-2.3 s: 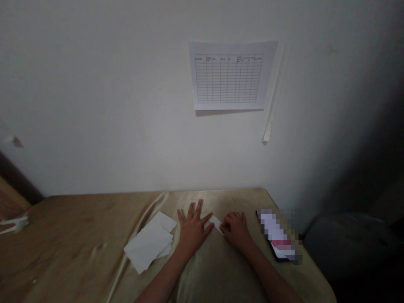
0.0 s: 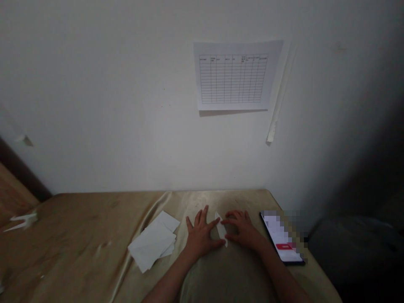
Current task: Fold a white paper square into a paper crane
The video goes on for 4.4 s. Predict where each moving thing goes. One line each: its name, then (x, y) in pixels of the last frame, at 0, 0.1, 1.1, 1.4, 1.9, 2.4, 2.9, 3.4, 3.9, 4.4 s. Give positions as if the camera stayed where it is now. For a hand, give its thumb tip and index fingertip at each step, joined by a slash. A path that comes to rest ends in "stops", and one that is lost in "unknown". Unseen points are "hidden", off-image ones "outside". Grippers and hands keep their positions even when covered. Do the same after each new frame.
left hand: (223, 244)/(220, 219) (224, 245)/(220, 219) (218, 233)/(219, 227) (219, 232)/(219, 229) (216, 227)/(218, 226) (217, 231)/(219, 225) (218, 230)/(219, 229) (214, 229)/(216, 227) stops
right hand: (228, 238)/(222, 224) (228, 242)/(222, 224) (227, 230)/(222, 226) (227, 229)/(223, 226) (226, 230)/(220, 224) (227, 226)/(220, 228) (227, 225)/(221, 226) (224, 225)/(223, 225) stops

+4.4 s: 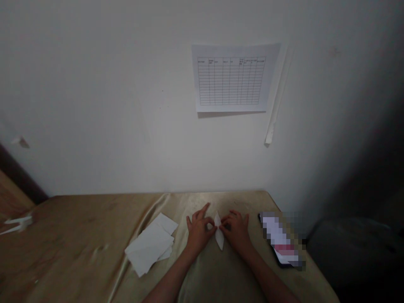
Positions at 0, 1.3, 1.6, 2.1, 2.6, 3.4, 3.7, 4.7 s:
small folded white paper: (219, 231) (220, 233) (220, 233) (220, 233) (221, 233) (216, 228) (216, 224) (219, 234)
left hand: (214, 229)/(214, 228) (216, 229)/(218, 222) (217, 228)/(217, 217) (218, 228)/(217, 215) (215, 229)/(218, 217) (213, 230)/(214, 222) (213, 228)/(215, 216) (215, 229)/(215, 221)
right hand: (222, 225)/(221, 228) (221, 225)/(218, 222) (223, 226)/(218, 218) (220, 228)/(218, 216) (223, 225)/(224, 220) (222, 226)/(220, 225) (225, 224)/(223, 223) (219, 229)/(217, 230)

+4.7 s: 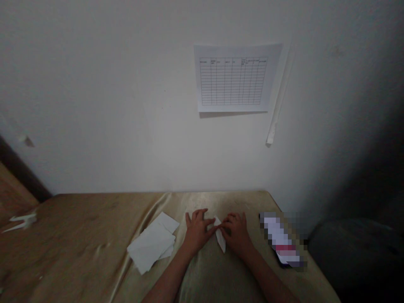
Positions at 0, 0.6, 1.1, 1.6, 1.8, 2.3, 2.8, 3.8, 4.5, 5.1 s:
small folded white paper: (220, 233) (220, 235) (219, 233) (218, 228) (218, 225) stops
left hand: (216, 229)/(216, 220) (214, 231)/(216, 223) (214, 240)/(218, 229) (216, 234)/(216, 231) (215, 232)/(215, 230) (215, 232)/(214, 231) (214, 230)/(214, 230) (214, 230)/(215, 227) (215, 230)/(216, 219) (216, 231)/(215, 216)
right hand: (220, 228)/(218, 230) (222, 228)/(220, 228) (226, 231)/(218, 231) (226, 231)/(220, 231) (226, 234)/(220, 233) (223, 228)/(219, 230) (222, 226)/(220, 229) (222, 227)/(220, 227) (221, 228)/(219, 223) (220, 229)/(217, 217)

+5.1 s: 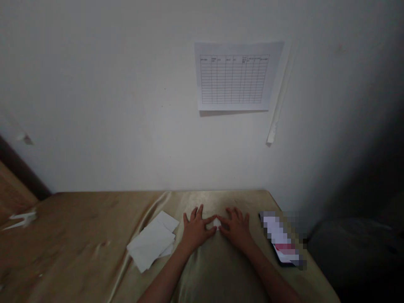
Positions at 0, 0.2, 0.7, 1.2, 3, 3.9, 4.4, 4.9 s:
left hand: (216, 230)/(215, 215) (216, 229)/(214, 213) (213, 229)/(216, 219) (214, 224)/(216, 223) (219, 228)/(219, 226) (214, 226)/(217, 223) stops
right hand: (220, 228)/(217, 216) (221, 227)/(219, 215) (221, 228)/(222, 218) (222, 226)/(221, 221) stops

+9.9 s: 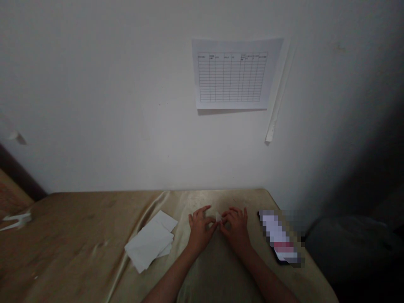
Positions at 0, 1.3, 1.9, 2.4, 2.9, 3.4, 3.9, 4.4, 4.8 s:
small folded white paper: (218, 218) (215, 216) (217, 218) (218, 220) (217, 220) (218, 226) stops
left hand: (216, 224)/(217, 224) (213, 221)/(215, 222) (213, 220)/(215, 221) (214, 220)/(215, 221) (213, 221)/(214, 222) (212, 226)/(214, 225) (217, 231)/(217, 229) (216, 231)/(218, 221) (215, 231)/(217, 215)
right hand: (222, 222)/(222, 224) (220, 224)/(216, 224) (222, 220)/(221, 215) (221, 221)/(221, 220) (222, 220)/(222, 221) (221, 225)/(221, 227) stops

